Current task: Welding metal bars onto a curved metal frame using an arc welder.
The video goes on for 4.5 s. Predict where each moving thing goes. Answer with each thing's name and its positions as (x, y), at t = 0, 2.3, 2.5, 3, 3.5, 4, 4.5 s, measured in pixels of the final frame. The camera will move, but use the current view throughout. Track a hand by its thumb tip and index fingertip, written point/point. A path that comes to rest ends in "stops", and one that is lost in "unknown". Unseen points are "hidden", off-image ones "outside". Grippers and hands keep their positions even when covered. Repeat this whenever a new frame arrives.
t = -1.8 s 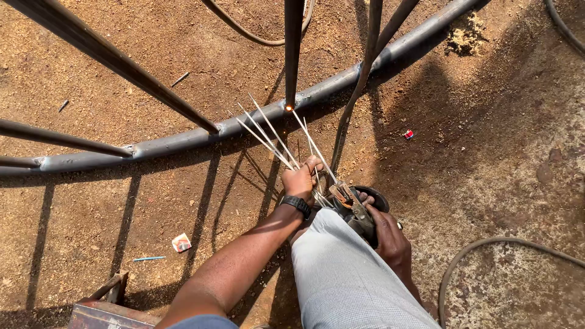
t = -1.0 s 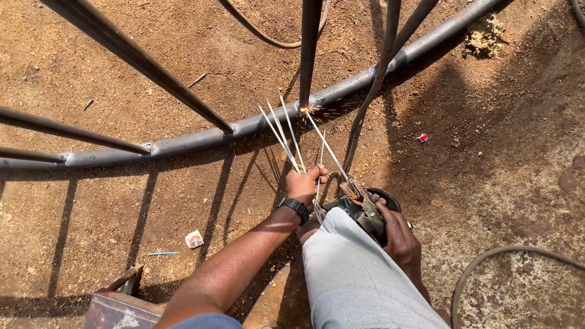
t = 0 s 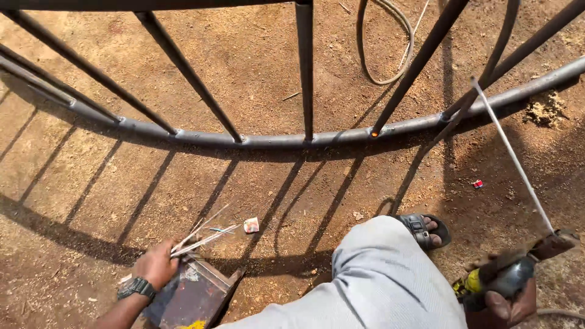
electrode holder with welding rod: (512, 267) outside outside (343, 290) (345, 265) (343, 256) (344, 253)
bunch of welding rods: (197, 239) hidden (180, 140) (207, 157) (295, 156) (292, 145) (295, 147)
small rusty metal stool: (190, 295) hidden (164, 304) (164, 304) hidden hidden hidden
right hand: (496, 287)/(506, 263) outside outside (328, 296)/(351, 282) (326, 271)/(348, 263) (321, 264)/(350, 259) (323, 260)/(348, 253)

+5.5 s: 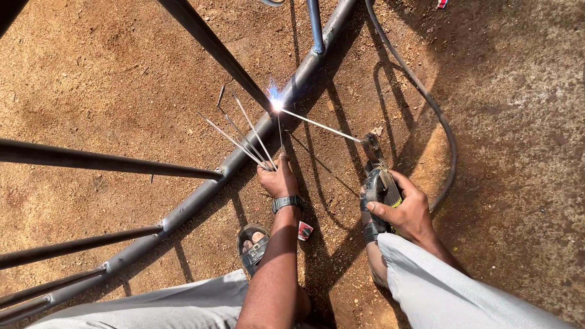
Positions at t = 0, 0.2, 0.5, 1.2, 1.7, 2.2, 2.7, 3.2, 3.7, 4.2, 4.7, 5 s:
bunch of welding rods: (254, 149) (255, 149) (253, 146) (252, 146) (252, 145) (249, 143) (249, 143) (247, 140) (247, 137) stops
left hand: (282, 154)/(274, 164) (282, 153)/(275, 163) (279, 152)/(272, 162) (278, 153)/(272, 163) (278, 150)/(271, 161) (274, 151)/(267, 161) (275, 152)/(267, 162) (272, 151)/(264, 162) (269, 149)/(259, 161) (267, 151)/(258, 161) (267, 151)/(256, 159) (265, 149)/(255, 157)

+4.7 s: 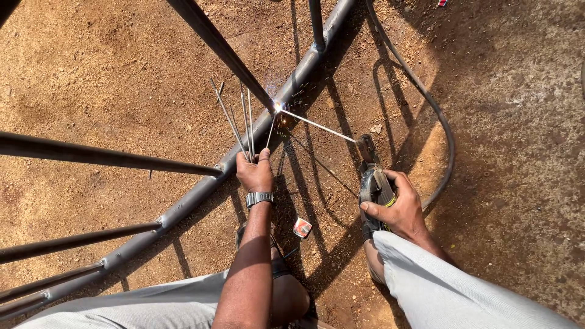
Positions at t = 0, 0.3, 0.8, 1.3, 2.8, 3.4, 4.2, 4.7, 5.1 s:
bunch of welding rods: (244, 135) (242, 132) (239, 132) (227, 131) (229, 126) (229, 126) (229, 116) stops
left hand: (265, 150)/(255, 158) (263, 148)/(253, 156) (261, 147)/(251, 155) (259, 146)/(246, 153) (257, 143)/(243, 153) (259, 144)/(244, 154) (253, 140)/(236, 149) stops

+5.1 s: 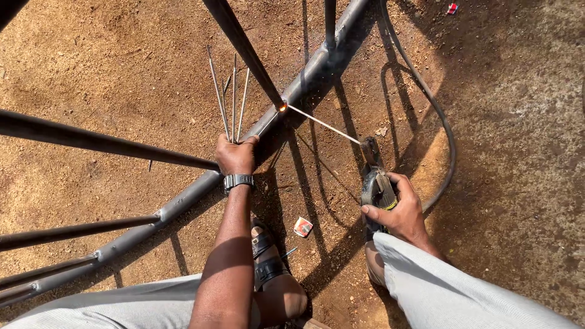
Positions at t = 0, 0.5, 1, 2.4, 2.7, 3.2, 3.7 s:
electrode holder with welding rod: (377, 180) (374, 180) (373, 179) (352, 196) (352, 196) (362, 202) (373, 209)
bunch of welding rods: (231, 111) (233, 113) (234, 113) (241, 166) (241, 167) (243, 168) (261, 162)
left hand: (256, 137)/(237, 145) (256, 138)/(239, 145) (259, 139)/(241, 146) (262, 175)/(265, 184) (262, 176)/(264, 184) (262, 177)/(264, 186) (268, 179)/(269, 191)
right hand: (366, 207)/(386, 175) (362, 210)/(383, 178) (363, 208)/(384, 177) (348, 225)/(364, 184) (349, 224)/(365, 183) (351, 228)/(369, 188) (365, 237)/(383, 199)

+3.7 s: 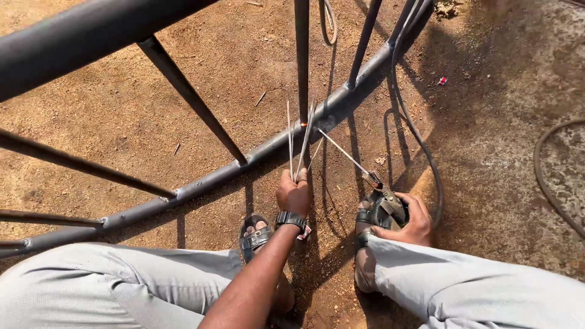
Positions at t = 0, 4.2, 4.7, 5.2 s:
electrode holder with welding rod: (388, 203) (436, 194) (380, 216) (361, 208)
bunch of welding rods: (298, 154) hidden (202, 175) (264, 151)
right hand: (377, 227)/(398, 195) (425, 228)/(449, 193) (363, 240)/(390, 211) (341, 221)/(369, 208)

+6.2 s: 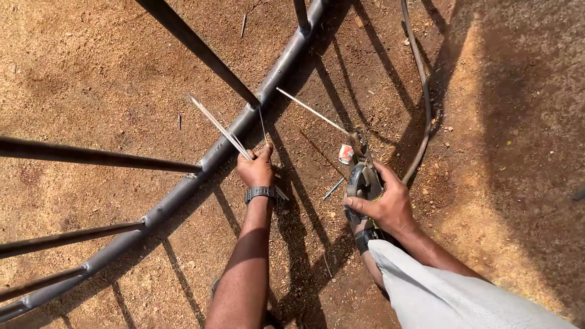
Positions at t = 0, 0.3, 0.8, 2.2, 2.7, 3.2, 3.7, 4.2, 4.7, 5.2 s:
electrode holder with welding rod: (363, 175) (359, 169) (358, 166) (351, 154) (368, 145) (363, 143) (357, 144) stops
right hand: (348, 201)/(373, 163) (345, 197)/(369, 160) (348, 194)/(372, 155) (341, 179)/(353, 154) (366, 141)/(364, 143) (357, 157)/(374, 126) (350, 162)/(365, 136) stops

